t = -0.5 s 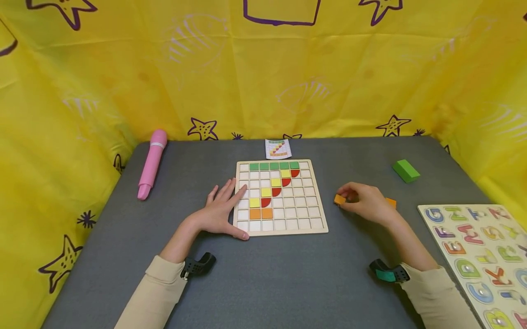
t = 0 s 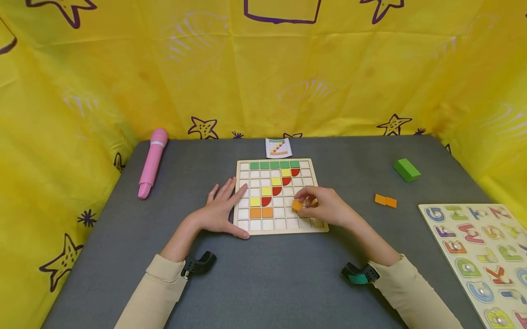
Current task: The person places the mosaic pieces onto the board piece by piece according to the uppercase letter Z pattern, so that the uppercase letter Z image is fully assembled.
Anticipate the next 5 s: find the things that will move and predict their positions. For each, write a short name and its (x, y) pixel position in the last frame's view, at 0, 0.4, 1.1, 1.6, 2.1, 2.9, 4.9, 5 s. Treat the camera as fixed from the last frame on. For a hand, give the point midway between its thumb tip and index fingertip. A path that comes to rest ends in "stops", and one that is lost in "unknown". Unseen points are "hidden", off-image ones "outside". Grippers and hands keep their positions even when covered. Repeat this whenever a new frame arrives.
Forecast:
orange square mosaic tile: (296, 207) (281, 211) stops
orange square mosaic tile: (380, 199) (380, 199) (380, 199) (380, 199) (369, 197) (353, 194) (291, 211) (291, 211)
orange square mosaic tile: (391, 203) (391, 203) (391, 203) (391, 203) (380, 201) (362, 197) stops
right hand: (295, 209) (279, 213) (283, 211) (319, 200) (361, 196) (354, 197) (291, 212) (291, 212)

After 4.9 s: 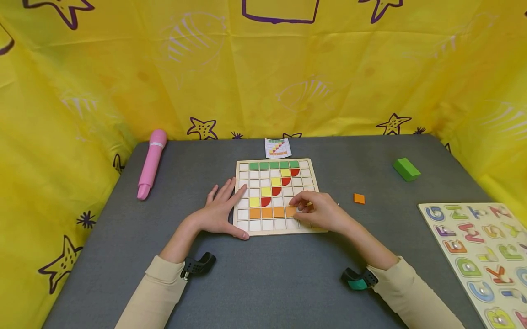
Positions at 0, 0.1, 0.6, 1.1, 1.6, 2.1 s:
orange square mosaic tile: (359, 198) (359, 198) (359, 198) (360, 197) (349, 199) (324, 203)
right hand: (290, 213) (291, 213) (311, 204) (349, 196) (347, 199) (322, 204)

